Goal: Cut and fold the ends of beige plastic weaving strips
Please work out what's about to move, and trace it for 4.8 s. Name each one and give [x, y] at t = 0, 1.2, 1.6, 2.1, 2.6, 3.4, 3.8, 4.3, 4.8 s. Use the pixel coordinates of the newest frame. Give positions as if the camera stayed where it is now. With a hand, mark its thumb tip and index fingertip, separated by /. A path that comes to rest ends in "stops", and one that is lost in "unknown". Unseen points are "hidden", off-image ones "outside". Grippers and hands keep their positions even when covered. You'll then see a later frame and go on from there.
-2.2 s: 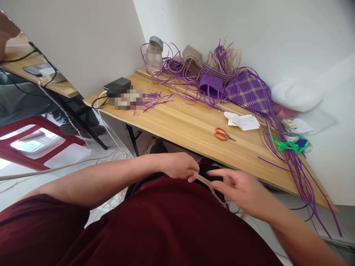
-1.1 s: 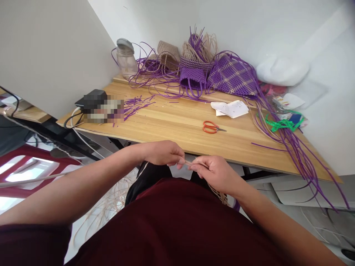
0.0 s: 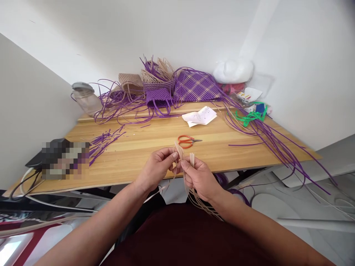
bundle of beige plastic strips: [182, 157] [166, 155] [162, 164] [161, 167] [154, 170] [152, 172] [159, 169] [155, 170] [156, 172]
orange-handled scissors: [188, 141] [188, 141] [183, 147] [199, 149] [166, 180] [165, 178] [181, 142] stops
left hand: [180, 153]/[181, 159] [169, 154]/[172, 157] [161, 154]/[163, 156] [158, 156]/[161, 158] [158, 158]/[162, 159] [159, 162]/[163, 164] [157, 160]/[160, 161] [161, 163]/[162, 170] [160, 171]/[161, 179]
right hand: [182, 159]/[180, 167] [173, 159]/[173, 156] [183, 143]/[185, 148] [203, 151]/[205, 150] [159, 182]/[163, 188] [157, 168]/[162, 192] [180, 142]/[183, 147] [152, 155]/[151, 153] [145, 161]/[147, 174]

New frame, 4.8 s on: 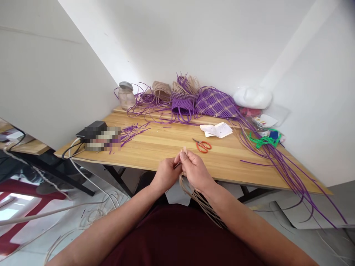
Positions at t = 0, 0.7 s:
bundle of beige plastic strips: [182, 163] [193, 167]
left hand: [183, 163]/[182, 171] [180, 176]/[183, 183]
right hand: [180, 151]/[176, 161] [195, 151]/[189, 162]

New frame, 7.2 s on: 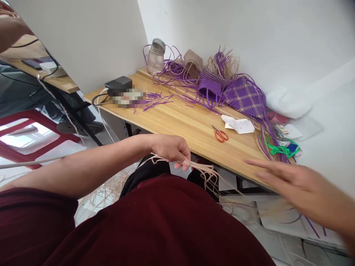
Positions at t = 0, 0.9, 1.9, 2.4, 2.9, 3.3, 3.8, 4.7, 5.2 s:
bundle of beige plastic strips: [200, 168] [220, 155] [211, 142] [209, 136] [202, 130] [188, 133] [195, 128] [202, 135] [195, 134]
orange-handled scissors: [220, 134] [220, 134] [220, 134] [220, 134] [220, 134] [219, 133] [213, 139] [219, 146] [234, 133]
left hand: [189, 167]/[186, 172] [183, 158]/[180, 164] [201, 139]/[202, 145] [214, 138]/[213, 141] [207, 129]/[207, 136] [198, 125]/[197, 132] [197, 127]/[197, 133] [200, 134]/[200, 141] [200, 131]/[201, 137]
right hand: [257, 174]/[246, 163] [257, 160]/[255, 164] [212, 143]/[208, 152] [210, 138]/[205, 149] unknown

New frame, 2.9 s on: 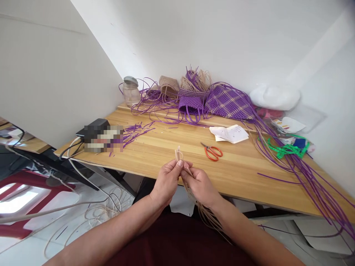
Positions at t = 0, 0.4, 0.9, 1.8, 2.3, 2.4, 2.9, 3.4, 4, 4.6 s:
bundle of beige plastic strips: [180, 161] [172, 162] [171, 162] [177, 172] [172, 170] [172, 168] [163, 170] [168, 170] [182, 175] [194, 179]
orange-handled scissors: [212, 152] [209, 151] [188, 178] [189, 198] [211, 164] [216, 156] [224, 157] stops
left hand: [184, 159]/[188, 166] [175, 157]/[178, 163] [174, 158]/[178, 164] [178, 169]/[181, 175] [176, 165]/[180, 171] [175, 165]/[180, 171] [164, 164]/[169, 168] [162, 175]/[165, 159] [179, 184]/[172, 164] [192, 190]/[184, 173]

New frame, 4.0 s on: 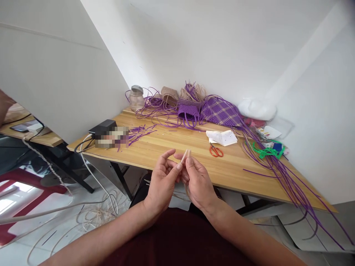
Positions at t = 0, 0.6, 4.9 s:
bundle of beige plastic strips: [185, 158] [193, 161] [190, 186]
left hand: [183, 163]/[177, 152] [191, 168]/[185, 160] [182, 192]/[186, 203]
right hand: [189, 157]/[177, 159] [195, 156]/[188, 170] [184, 195]/[191, 203]

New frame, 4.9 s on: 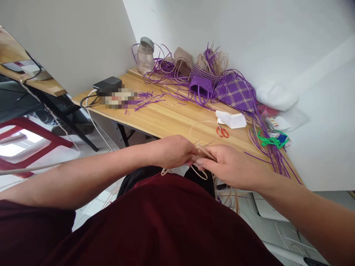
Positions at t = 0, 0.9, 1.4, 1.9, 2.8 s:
bundle of beige plastic strips: [203, 154] [207, 141] [211, 141] [224, 132] [213, 145]
left hand: [194, 158]/[196, 167] [184, 128]/[184, 132] [100, 129]/[99, 129] [106, 160]/[103, 161] [191, 143]/[188, 141]
right hand: [197, 160]/[201, 168] [231, 149]/[244, 162] [258, 141]/[255, 155] [250, 131]/[251, 146] [236, 149]/[238, 161]

